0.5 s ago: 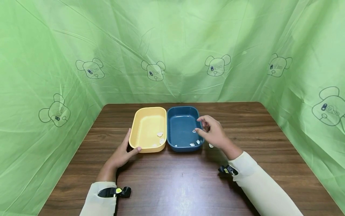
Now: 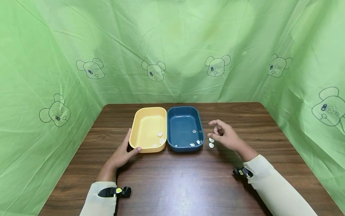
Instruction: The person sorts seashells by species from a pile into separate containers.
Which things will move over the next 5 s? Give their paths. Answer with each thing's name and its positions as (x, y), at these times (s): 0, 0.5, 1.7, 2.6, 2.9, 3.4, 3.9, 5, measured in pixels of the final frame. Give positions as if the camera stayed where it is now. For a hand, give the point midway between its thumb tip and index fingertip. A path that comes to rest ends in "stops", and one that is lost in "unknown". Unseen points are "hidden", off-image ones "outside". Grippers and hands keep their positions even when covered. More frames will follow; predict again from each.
large round white seashell: (211, 140) (211, 140) (211, 140) (212, 140) (212, 139) (212, 138) (213, 137) (213, 132)
right hand: (208, 131) (215, 136) (213, 140) (213, 141) (212, 141) (213, 140) (213, 139) (213, 134)

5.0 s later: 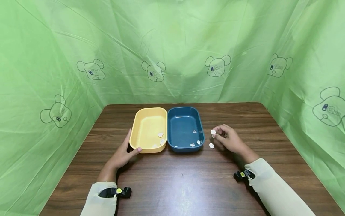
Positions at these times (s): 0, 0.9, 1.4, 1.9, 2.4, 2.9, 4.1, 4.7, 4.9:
large round white seashell: (213, 132) (203, 121) (188, 121) (172, 127) (161, 131) (159, 133) hidden hidden hidden
right hand: (214, 135) (202, 123) (187, 123) (171, 129) (159, 133) (156, 135) (161, 130) (170, 130) (177, 129)

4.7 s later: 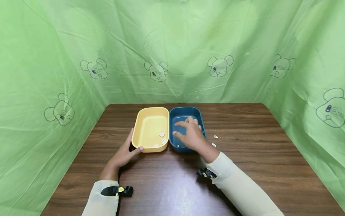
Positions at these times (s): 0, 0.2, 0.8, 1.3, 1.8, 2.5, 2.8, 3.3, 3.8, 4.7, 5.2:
oval white seashell: (214, 145) (214, 145) (214, 145) (214, 145) (214, 145) (214, 146) (214, 146) (214, 146) (214, 144) (215, 139) (215, 127)
right hand: (172, 130) (179, 129) (201, 128) (211, 136) (213, 140) (213, 148) (214, 149) (214, 149) (213, 147) (215, 141) (215, 129)

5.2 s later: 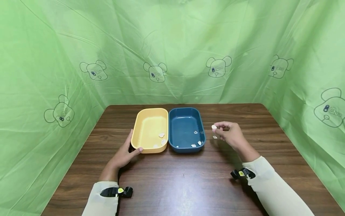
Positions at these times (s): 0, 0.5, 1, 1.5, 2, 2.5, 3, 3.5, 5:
oval white seashell: (214, 127) (203, 122) (189, 121) (173, 124) (165, 128) (163, 128) (163, 139) stops
right hand: (213, 129) (201, 124) (187, 121) (171, 125) (163, 129) (161, 129) (163, 129) (169, 127) (212, 126)

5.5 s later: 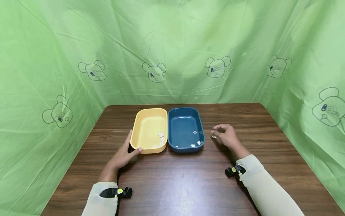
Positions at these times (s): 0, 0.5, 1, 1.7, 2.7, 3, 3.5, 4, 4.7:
small pointed white seashell: (214, 137) (214, 137) (214, 137) (214, 137) (215, 135) (215, 134) (216, 133) (213, 130) (208, 128)

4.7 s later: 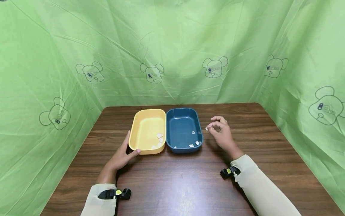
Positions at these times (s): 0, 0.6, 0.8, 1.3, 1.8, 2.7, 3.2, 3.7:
small pointed white seashell: (206, 128) (201, 126) (199, 126) (198, 126) (197, 126) (192, 135) stops
right hand: (208, 128) (201, 125) (200, 125) (198, 125) (197, 125) (203, 126) (212, 129) (216, 131)

